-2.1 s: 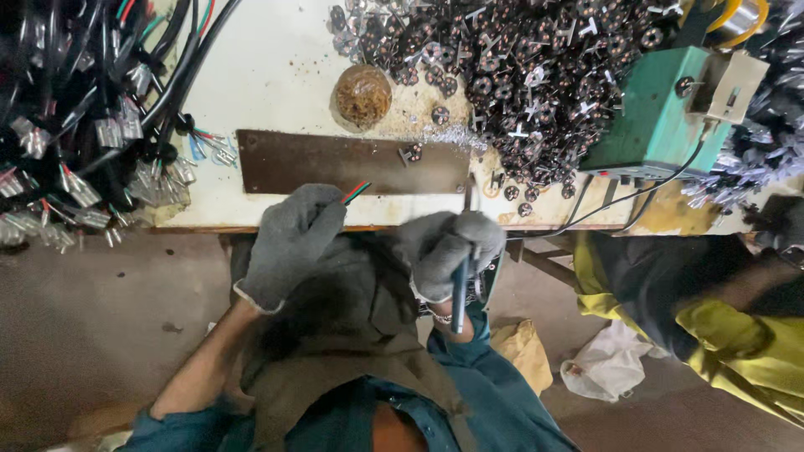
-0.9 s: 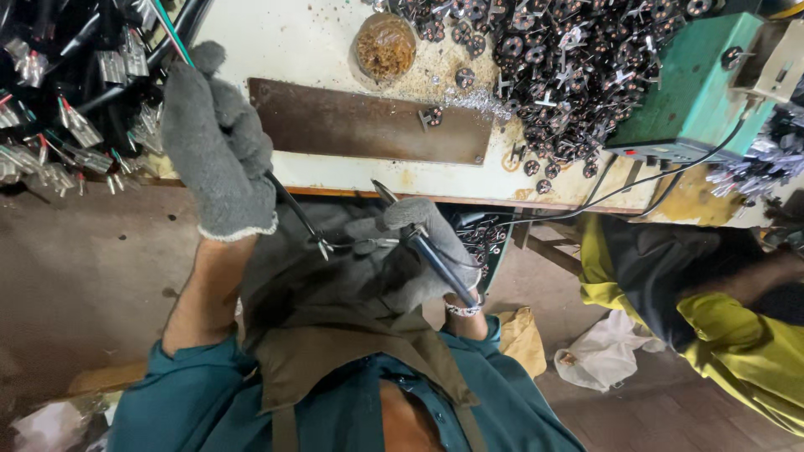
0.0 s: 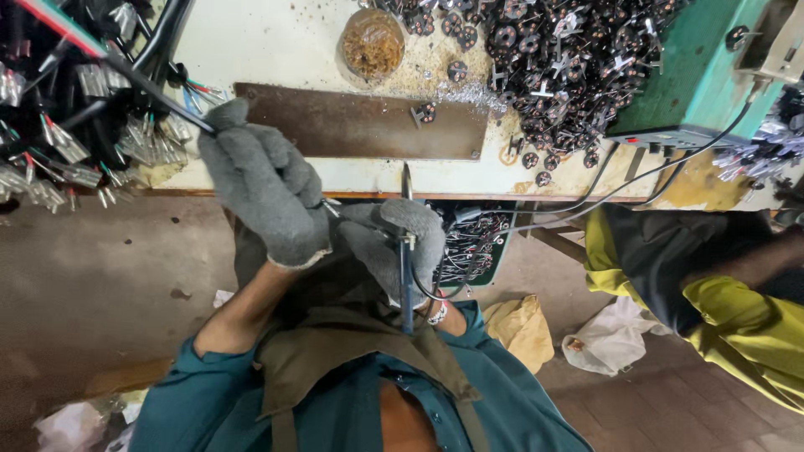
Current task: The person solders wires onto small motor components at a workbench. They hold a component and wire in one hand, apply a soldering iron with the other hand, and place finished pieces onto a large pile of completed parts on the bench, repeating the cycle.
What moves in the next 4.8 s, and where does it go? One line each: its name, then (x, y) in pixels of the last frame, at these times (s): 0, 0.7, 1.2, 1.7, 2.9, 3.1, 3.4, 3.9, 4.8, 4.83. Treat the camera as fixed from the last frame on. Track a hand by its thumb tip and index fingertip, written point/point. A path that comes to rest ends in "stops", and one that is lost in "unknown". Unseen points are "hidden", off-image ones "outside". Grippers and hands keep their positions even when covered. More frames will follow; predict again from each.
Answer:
blue-handled soldering iron: (407, 245) (408, 229) (409, 227) (408, 204) (430, 206) (428, 199) (429, 213) stops
black cable with red and green wires: (207, 128) (220, 117) (256, 115) hidden (360, 192) (360, 187) (360, 192) stops
left hand: (228, 136)/(234, 108) (254, 136)/(259, 101) (274, 138)/(280, 106) (348, 214)/(346, 200) (353, 196)/(348, 192) (348, 188)/(345, 183) (356, 199)/(352, 191) (356, 211)/(361, 201) stops
right hand: (353, 232)/(389, 210) (350, 221)/(380, 194) (353, 222)/(394, 185) (391, 193)/(390, 183) (372, 200)/(410, 162) (372, 195)/(416, 161) (371, 203)/(407, 168) (382, 203)/(414, 174) stops

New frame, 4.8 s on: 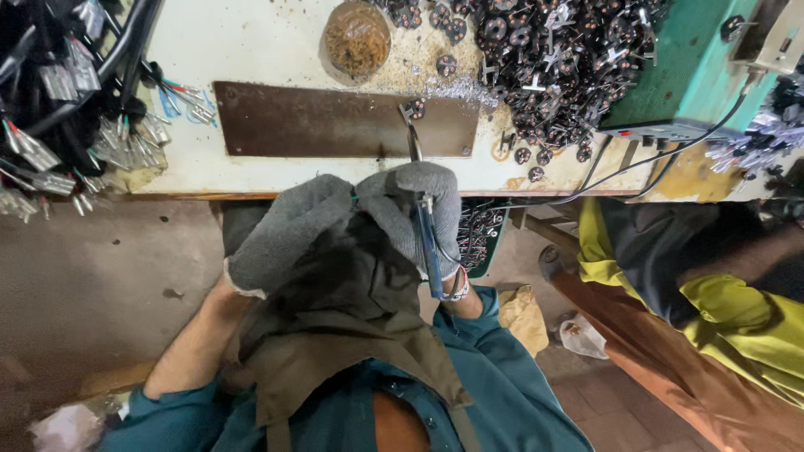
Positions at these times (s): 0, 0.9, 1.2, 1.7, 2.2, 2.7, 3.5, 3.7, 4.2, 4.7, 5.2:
blue-handled soldering iron: (423, 208) (442, 160) (440, 163) (435, 179) (437, 189) (409, 201) (406, 201) (407, 203) (392, 213) (407, 196) (458, 203)
black cable with red and green wires: (352, 197) (305, 60) (274, 127) (328, 143) (327, 143) (335, 145) (340, 152) (339, 151) (340, 155) (338, 149) (341, 141)
small round component with metal tab: (415, 109) (415, 108) (399, 129) (367, 131) stops
left hand: (347, 213)/(354, 201) (325, 52)/(310, 59) (309, 112)/(294, 114) (348, 141)/(342, 131) (349, 146)/(346, 136) (350, 150)/(348, 135) (356, 143)/(353, 139) (356, 144)/(354, 134) (356, 146)/(354, 135) (355, 143)/(353, 132) (357, 139)/(353, 134)
right hand: (369, 205)/(405, 172) (408, 134)/(443, 120) (397, 142)/(431, 121) (368, 164)/(413, 132) (396, 179)/(409, 163) (389, 193)/(393, 172) (387, 185)/(390, 172) (386, 183)/(388, 171) (379, 188)/(373, 173) (382, 167)/(386, 155) (416, 177)/(411, 169)

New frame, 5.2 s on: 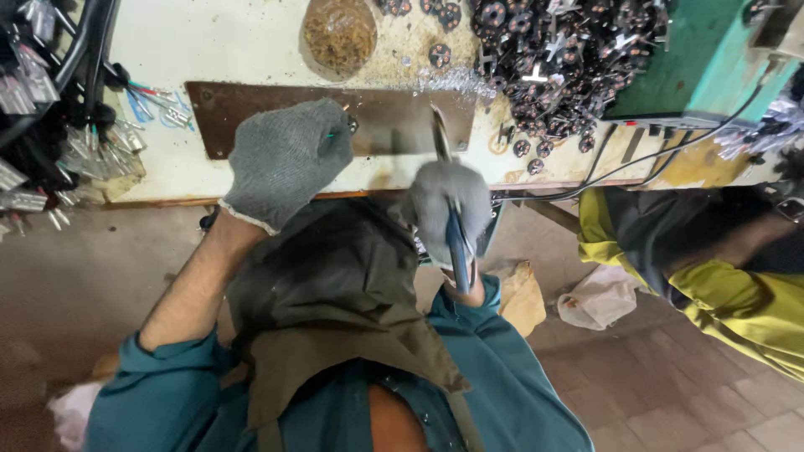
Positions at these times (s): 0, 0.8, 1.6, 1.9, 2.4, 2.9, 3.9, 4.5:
blue-handled soldering iron: (452, 207) (392, 198) (411, 200) (404, 198) (413, 185) (417, 189) (417, 184) (420, 181)
black cable with red and green wires: (328, 139) (328, 136) (325, 161) (335, 153) (330, 154) (329, 156) (329, 165) (320, 166)
small round component with metal tab: (350, 124) (351, 120) (357, 130) (343, 126) (347, 133) stops
left hand: (345, 137)/(340, 131) (349, 132)/(332, 123) (351, 157)/(324, 134) (329, 170)/(339, 153) (342, 171)/(336, 168) (336, 171)/(331, 165) (344, 177)/(338, 170) (343, 174)/(338, 168)
right hand: (408, 180)/(403, 171) (363, 171)/(376, 154) (365, 173)/(402, 157) (353, 175)/(386, 156) (359, 175)/(394, 148) (359, 173)/(392, 155) (365, 180)/(405, 140) (372, 171)/(411, 142)

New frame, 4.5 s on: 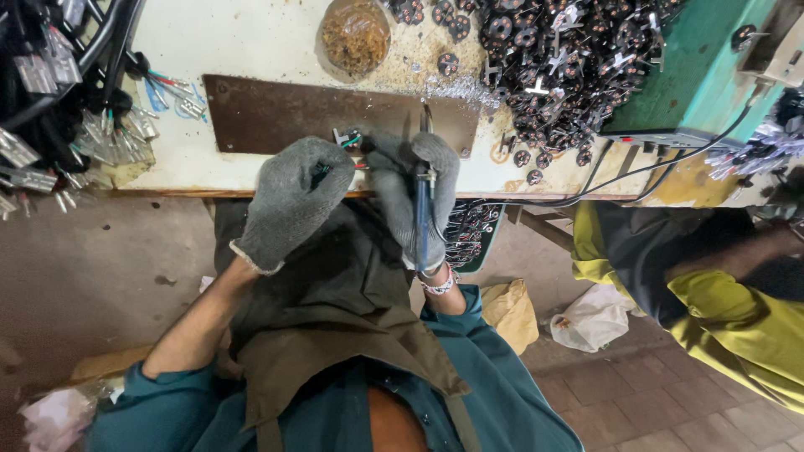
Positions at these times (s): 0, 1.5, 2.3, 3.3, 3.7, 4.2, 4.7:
blue-handled soldering iron: (423, 186) (403, 190) (410, 182) (405, 179) (405, 181) (406, 176) (423, 175)
black cable with red and green wires: (327, 166) (342, 154) (351, 146) (340, 145) (334, 148) stops
small round component with metal tab: (349, 138) (358, 142) (362, 140) stops
left hand: (349, 175)/(344, 169) (348, 175)/(345, 165) (347, 151)/(345, 143) stops
right hand: (377, 174)/(416, 147) (364, 164)/(384, 137) (372, 158)/(391, 135) (363, 163)/(389, 132) (362, 163)/(390, 133) (361, 162)/(388, 130) (382, 175)/(399, 137)

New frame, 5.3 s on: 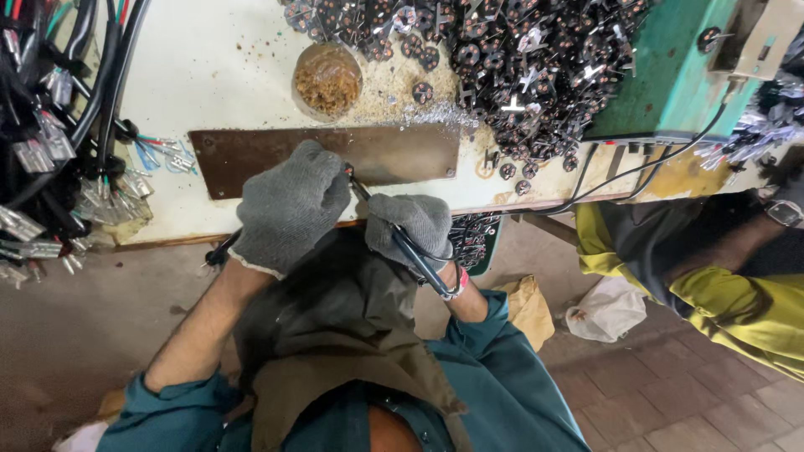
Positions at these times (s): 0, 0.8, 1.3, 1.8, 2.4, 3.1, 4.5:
blue-handled soldering iron: (398, 234) (401, 232) (398, 229) (412, 211) (444, 162) (446, 190) (433, 213)
black cable with red and green wires: (234, 239) (235, 239) (234, 237) (235, 237) (233, 239) (227, 248) (281, 195)
small round component with metal tab: (422, 92) (422, 92) (422, 92) (422, 92) (411, 112) (396, 139) (394, 141)
left hand: (342, 177)/(337, 174) (339, 179)/(336, 176) (343, 180)/(338, 176) (340, 185)/(338, 179) (341, 178)/(342, 174) (342, 178)/(340, 170) (296, 223)/(277, 194)
right hand: (372, 211)/(380, 207) (377, 211)/(377, 202) (374, 202)/(379, 200) (375, 213)/(388, 199) (414, 121)/(423, 104) (420, 175)/(431, 143) (411, 191)/(416, 176)

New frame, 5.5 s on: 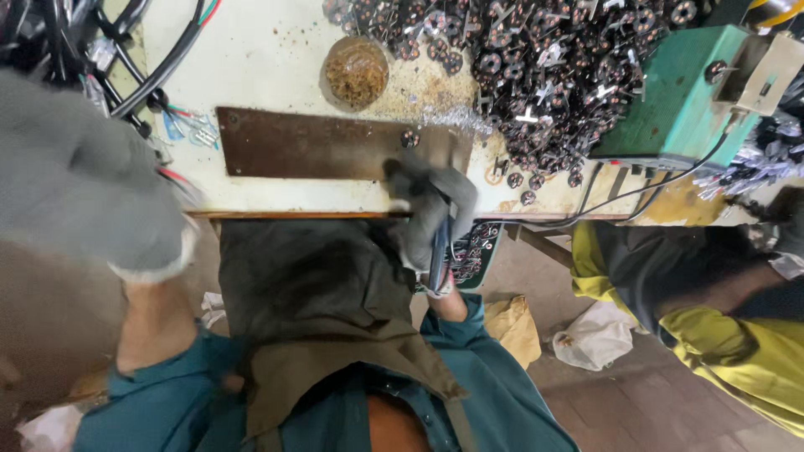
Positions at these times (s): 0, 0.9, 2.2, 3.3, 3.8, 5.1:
blue-handled soldering iron: (443, 226) (412, 215) (417, 241) (436, 214) (444, 199) (401, 233)
black cable with red and green wires: (161, 171) (336, 197) (345, 217) (336, 206) (282, 155) (346, 180)
small round component with metal tab: (410, 139) (410, 139) (410, 139) (410, 139) (403, 156) (366, 163)
left hand: (147, 115)/(128, 95) (337, 208)/(334, 196) (348, 223)/(341, 214) (360, 205)/(357, 196) (322, 141)/(308, 137) (359, 179)/(357, 164)
right hand: (417, 188)/(418, 177) (399, 186)/(409, 178) (364, 223)/(403, 199) (393, 199)/(433, 182) (401, 170)/(438, 162) (380, 213)/(385, 200)

